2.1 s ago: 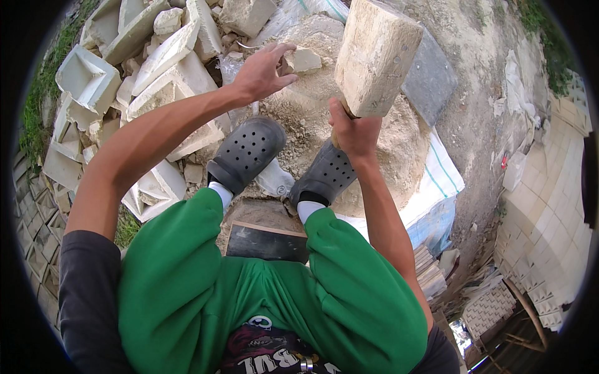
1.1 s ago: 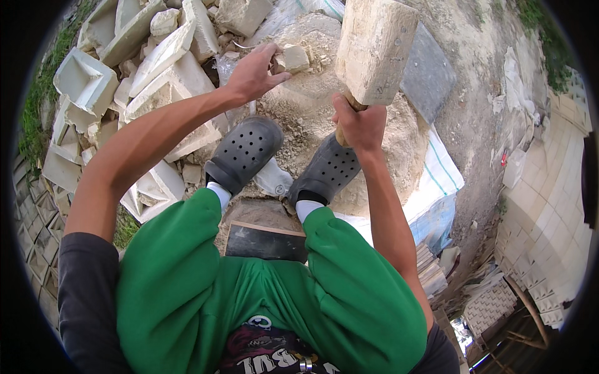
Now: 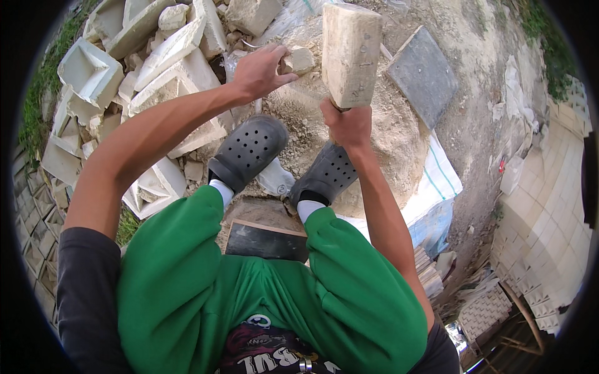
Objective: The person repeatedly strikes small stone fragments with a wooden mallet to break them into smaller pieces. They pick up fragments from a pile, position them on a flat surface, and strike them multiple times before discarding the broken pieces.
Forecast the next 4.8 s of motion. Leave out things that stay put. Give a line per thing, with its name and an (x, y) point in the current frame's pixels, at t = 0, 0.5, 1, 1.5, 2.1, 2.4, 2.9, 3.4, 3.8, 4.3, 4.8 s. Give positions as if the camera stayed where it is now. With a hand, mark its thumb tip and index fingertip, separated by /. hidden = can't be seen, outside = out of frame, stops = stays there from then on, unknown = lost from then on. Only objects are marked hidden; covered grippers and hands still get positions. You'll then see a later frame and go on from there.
wooden mallet: (351, 60) (340, 63) (335, 65) (341, 62) (346, 64) (357, 69) (361, 58) (353, 54) (366, 48) (371, 50) (362, 47)
right hand: (322, 102)/(329, 104) (322, 103)/(330, 98) (321, 104)/(330, 99) (327, 101)/(335, 99) (326, 104)/(331, 107) (321, 112)/(324, 111) (320, 101)/(322, 102) (321, 99)/(329, 97) (334, 95)/(337, 98) (334, 94)/(337, 94) (327, 93)/(335, 92)

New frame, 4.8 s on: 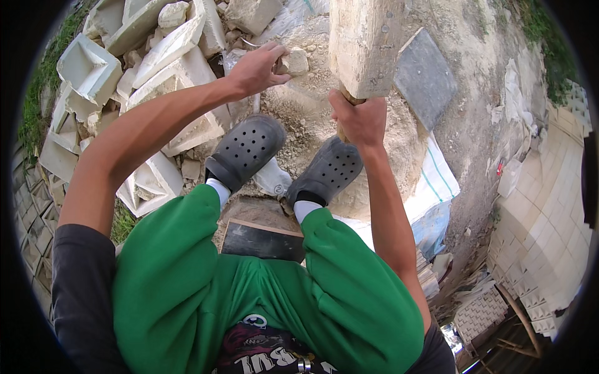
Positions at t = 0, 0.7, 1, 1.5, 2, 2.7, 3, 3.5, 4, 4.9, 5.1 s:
wooden mallet: (364, 49) (324, 59) (362, 46) (367, 45) (354, 49) (322, 58) (350, 53) (329, 61) (330, 52) (325, 59) (324, 70)
small cream stone fragment: (293, 63) (295, 63) (291, 63) (293, 64) (293, 65) (293, 67) (283, 71) (279, 69) (271, 69) (262, 73) (268, 70)
left hand: (289, 77)/(284, 55) (291, 79)/(288, 56) (289, 79)/(285, 56) (289, 79)/(286, 56) (287, 80)/(286, 56) (285, 81)/(285, 57) (276, 86)/(273, 62) (273, 86)/(268, 61) (265, 84)/(262, 61) (256, 89)/(248, 69) (262, 85)/(254, 65)
right hand: (327, 94)/(335, 93) (319, 103)/(328, 99) (329, 93)/(337, 90) (334, 90)/(340, 83) (327, 96)/(336, 88) (325, 104)/(335, 101) (329, 99)/(339, 93) (322, 110)/(333, 106) (311, 99)/(319, 92) (306, 108)/(318, 99) (313, 110)/(321, 108)

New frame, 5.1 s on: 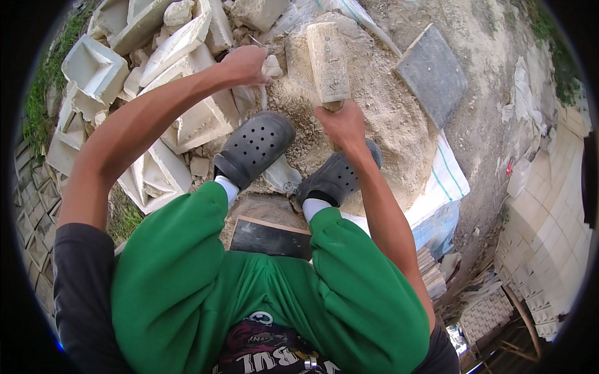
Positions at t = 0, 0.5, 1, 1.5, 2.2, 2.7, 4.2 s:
wooden mallet: (328, 65) (340, 63) (321, 51) (327, 59) (387, 97) (392, 108) (388, 108)
left hand: (267, 82)/(258, 62) (268, 83)/(258, 65) (266, 83)/(258, 66) (278, 25)/(283, 14) (318, 71)/(295, 45) (328, 69)/(309, 41) (346, 89)/(340, 58)
right hand: (319, 106)/(327, 104) (325, 103)/(333, 104) (314, 95)/(322, 94) (316, 100)/(328, 95) (352, 123)/(346, 128) (357, 136)/(351, 139) (356, 136)/(349, 140)

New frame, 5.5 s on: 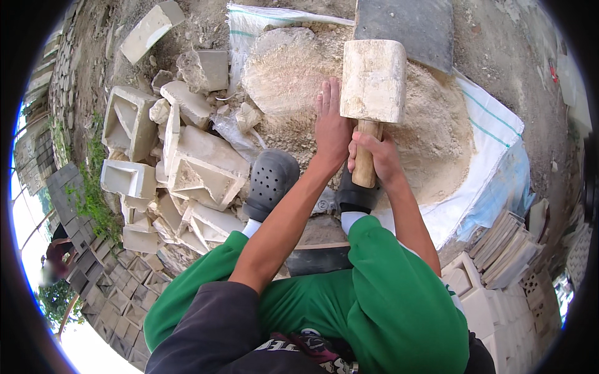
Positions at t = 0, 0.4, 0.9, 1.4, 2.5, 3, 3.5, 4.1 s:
left hand: (353, 113)/(337, 82) (301, 62)/(263, 51) (333, 63)/(327, 47) (344, 63)/(343, 62) (335, 114)/(321, 105) (342, 102)/(329, 94) (336, 93)/(328, 84) (348, 87)/(344, 82)

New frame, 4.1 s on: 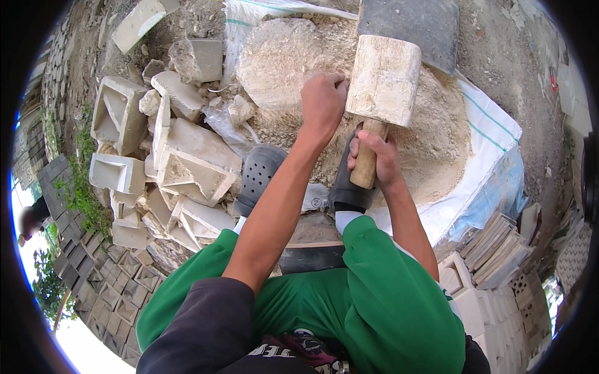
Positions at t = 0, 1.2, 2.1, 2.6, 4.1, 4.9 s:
wooden mallet: (383, 86) (384, 86) (397, 88) (395, 89) (351, 67) (321, 77)
left hand: (347, 82)/(343, 77) (346, 70)/(330, 46) (360, 111)/(343, 82) (364, 114)/(357, 86) (287, 69)/(283, 72) (253, 116)/(240, 92)
right hand: (361, 133)/(356, 137) (362, 132)/(358, 135) (374, 134)/(366, 133) (372, 135)/(364, 132) (332, 119)/(337, 121) (313, 130)/(322, 126)

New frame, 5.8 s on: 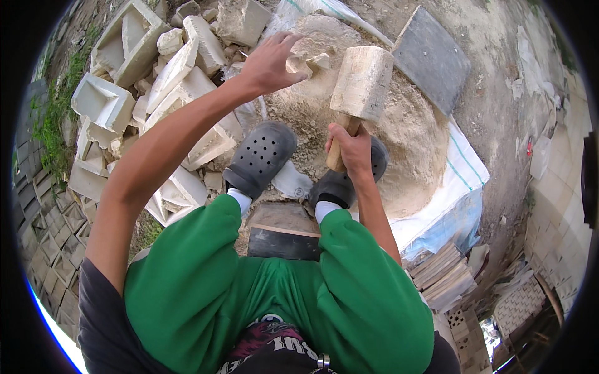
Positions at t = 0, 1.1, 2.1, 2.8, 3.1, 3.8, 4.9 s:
wooden mallet: (360, 87) (363, 75) (387, 57) (339, 65) (374, 54) (383, 55) (347, 64)
left hand: (301, 71)/(303, 34) (305, 69)/(297, 52) (305, 70)/(296, 52) (305, 71)/(297, 53) (301, 71)/(293, 55) (302, 71)/(295, 53) (302, 72)/(295, 45)
right hand: (331, 124)/(333, 124) (333, 114)/(333, 116) (334, 97)/(337, 95) (327, 108)/(335, 107) (338, 102)/(342, 99) (350, 94)/(352, 96) (329, 100)/(336, 100)

